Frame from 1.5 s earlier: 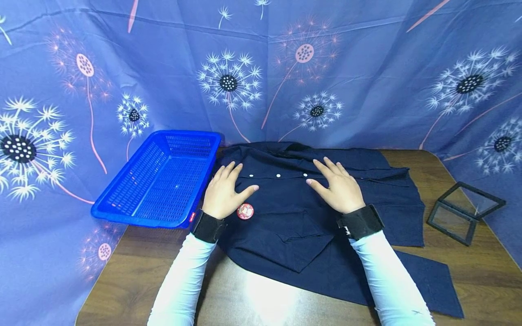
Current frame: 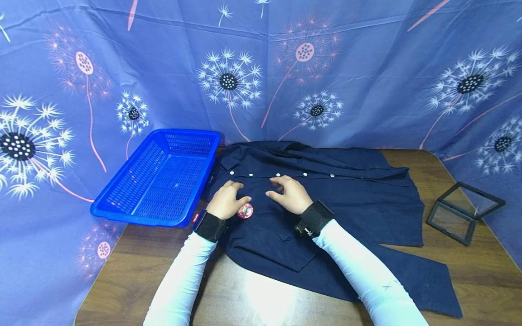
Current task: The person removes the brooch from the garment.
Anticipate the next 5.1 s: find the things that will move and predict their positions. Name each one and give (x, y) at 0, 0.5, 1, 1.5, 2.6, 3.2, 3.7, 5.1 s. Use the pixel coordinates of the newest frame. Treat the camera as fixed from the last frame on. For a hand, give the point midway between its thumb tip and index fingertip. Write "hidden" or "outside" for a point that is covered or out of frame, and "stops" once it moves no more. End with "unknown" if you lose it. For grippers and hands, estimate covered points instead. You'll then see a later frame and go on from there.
left hand: (251, 193) (249, 196) (249, 201) (248, 207) (245, 207) (246, 208) (249, 205) (249, 213)
right hand: (273, 187) (265, 192) (261, 198) (258, 204) (253, 207) stops

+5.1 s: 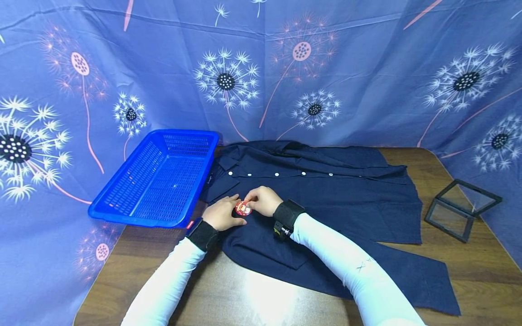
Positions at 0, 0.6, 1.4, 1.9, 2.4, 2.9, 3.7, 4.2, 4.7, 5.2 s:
right hand: (250, 206) (250, 207) (250, 212) (247, 213) (248, 219) (249, 220) stops

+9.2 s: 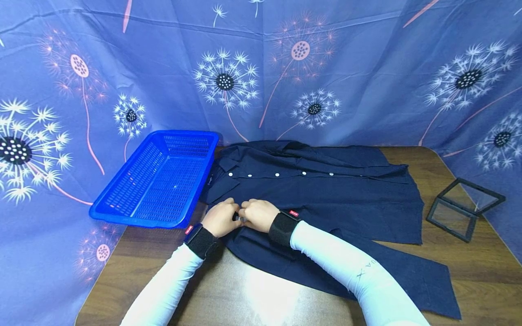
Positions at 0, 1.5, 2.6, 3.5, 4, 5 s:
right hand: (248, 223) (253, 224) (255, 222) (253, 216) (250, 213) (252, 212)

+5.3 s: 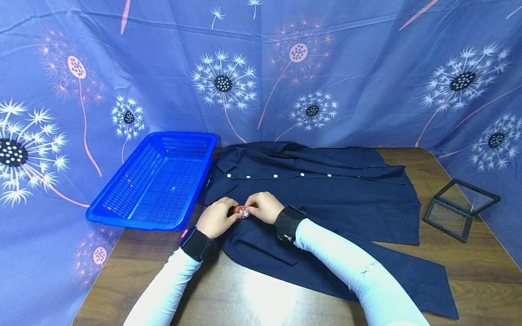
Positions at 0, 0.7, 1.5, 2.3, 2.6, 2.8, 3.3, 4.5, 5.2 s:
round red brooch: (241, 212) (242, 213) (241, 215) (241, 216) (242, 215) (242, 216) (242, 217) (263, 200) (289, 178)
right hand: (250, 212) (250, 213) (252, 215) (251, 215) (252, 216) (252, 216) (253, 217) (274, 199) (302, 178)

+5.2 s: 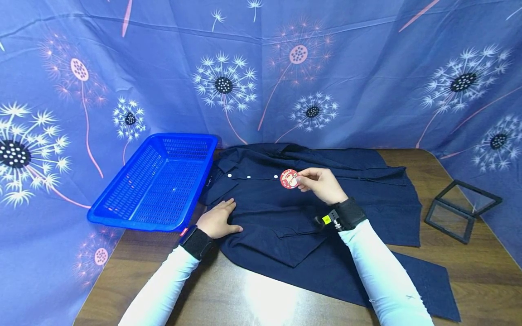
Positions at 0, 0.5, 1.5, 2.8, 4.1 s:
round red brooch: (290, 179) (305, 173) (305, 173) (294, 175) (281, 185)
right hand: (302, 179) (317, 174) (318, 174) (309, 177) (294, 190)

